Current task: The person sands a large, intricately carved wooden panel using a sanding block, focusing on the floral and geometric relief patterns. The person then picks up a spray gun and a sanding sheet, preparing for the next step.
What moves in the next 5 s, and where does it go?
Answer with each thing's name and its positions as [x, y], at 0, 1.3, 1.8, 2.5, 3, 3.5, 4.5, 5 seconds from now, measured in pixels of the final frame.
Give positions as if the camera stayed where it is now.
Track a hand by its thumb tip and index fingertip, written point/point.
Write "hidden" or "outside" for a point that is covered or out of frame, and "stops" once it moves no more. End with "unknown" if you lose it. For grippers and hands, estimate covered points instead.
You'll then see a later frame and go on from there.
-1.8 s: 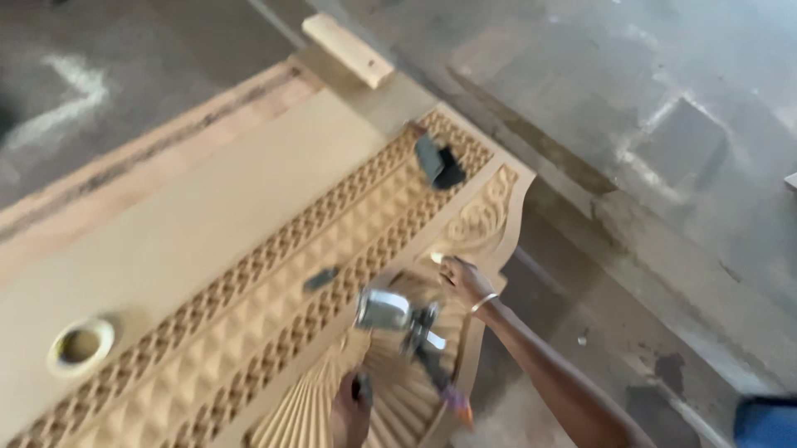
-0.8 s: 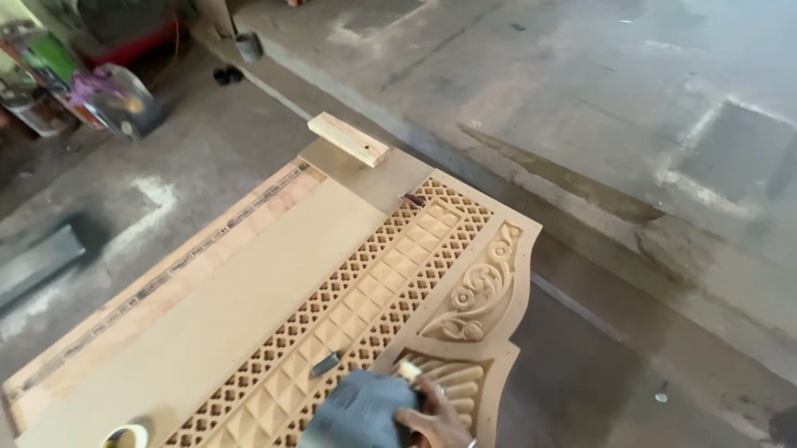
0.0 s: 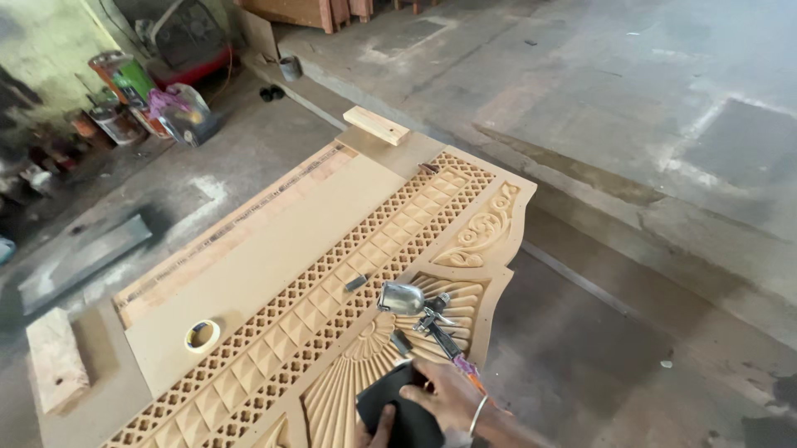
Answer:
dark sandpaper sheet: [398, 408] [534, 388] [506, 381] [500, 387] [508, 366] [506, 366] [422, 427] [390, 426]
left hand: [386, 402]/[382, 385] [482, 369]/[470, 357] [462, 363]/[448, 354] [482, 384]/[482, 360] [469, 349]/[454, 334] [474, 350]/[460, 332] [392, 392]/[396, 384] [369, 397]/[367, 384]
right hand: [409, 396]/[415, 381] [528, 365]/[536, 378] [511, 381]/[522, 385] [515, 389]/[516, 411] [525, 363]/[511, 348] [525, 371]/[514, 365] [453, 444]/outside outside

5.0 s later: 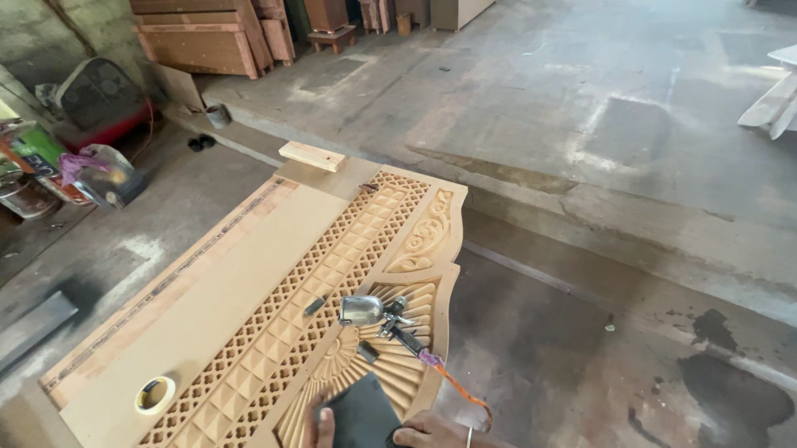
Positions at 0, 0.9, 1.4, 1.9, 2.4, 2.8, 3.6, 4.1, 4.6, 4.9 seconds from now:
dark sandpaper sheet: [362, 416] [350, 412] [367, 423] outside [371, 427] outside [447, 405] [432, 360] [440, 312] [430, 328]
dark sandpaper piece: hidden hidden hidden hidden hidden hidden [404, 427] [371, 411] [353, 376] [359, 388]
left hand: [340, 402]/[338, 392] [357, 410]/[339, 386] [353, 418]/[343, 394] [341, 425]/[340, 429] [334, 436]/[333, 430] [373, 441]/[367, 444] [393, 424]/[385, 426] [356, 402]/[349, 397] [349, 381]/[334, 384] [402, 354]/[389, 347]
right hand: [395, 440]/[402, 447] [371, 440]/[371, 372] [380, 403]/[385, 404] [372, 439]/[384, 432] [368, 406]/[380, 389] outside/[388, 439] [406, 396]/[413, 392] [434, 337]/[434, 331] [452, 297]/[456, 301] [443, 320]/[445, 321]

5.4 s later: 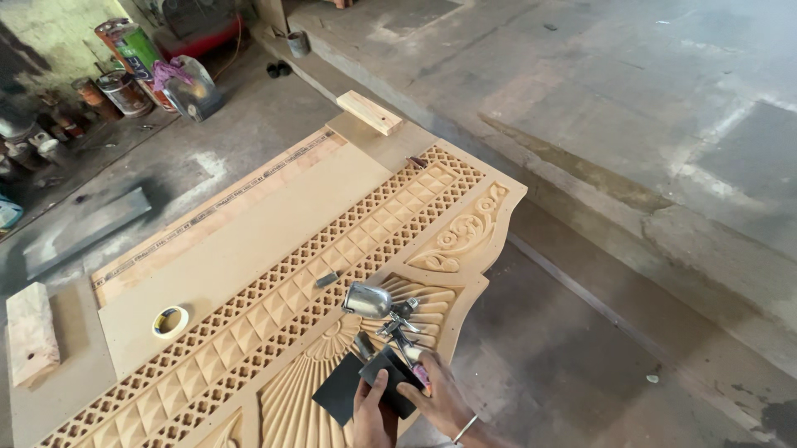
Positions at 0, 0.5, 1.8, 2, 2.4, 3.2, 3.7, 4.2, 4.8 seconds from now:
dark sandpaper sheet: [392, 380] [371, 415] [284, 391] [250, 406] [223, 418] [258, 380] [288, 369] [324, 385] [326, 373]
left hand: [382, 372]/[382, 357] [355, 406]/[356, 399] [266, 392]/[275, 377] [242, 395]/[258, 373] [186, 403]/[228, 377] [252, 367]/[256, 347] [266, 352]/[281, 327] [300, 364]/[302, 378] [305, 377]/[309, 391]
right hand: [404, 388]/[415, 364] [401, 420]/[403, 410] [291, 410]/[284, 378] [270, 415]/[258, 380] [256, 437]/[230, 413] [279, 396]/[255, 365] [303, 393]/[293, 350] [322, 354]/[323, 353] [327, 362]/[333, 365]

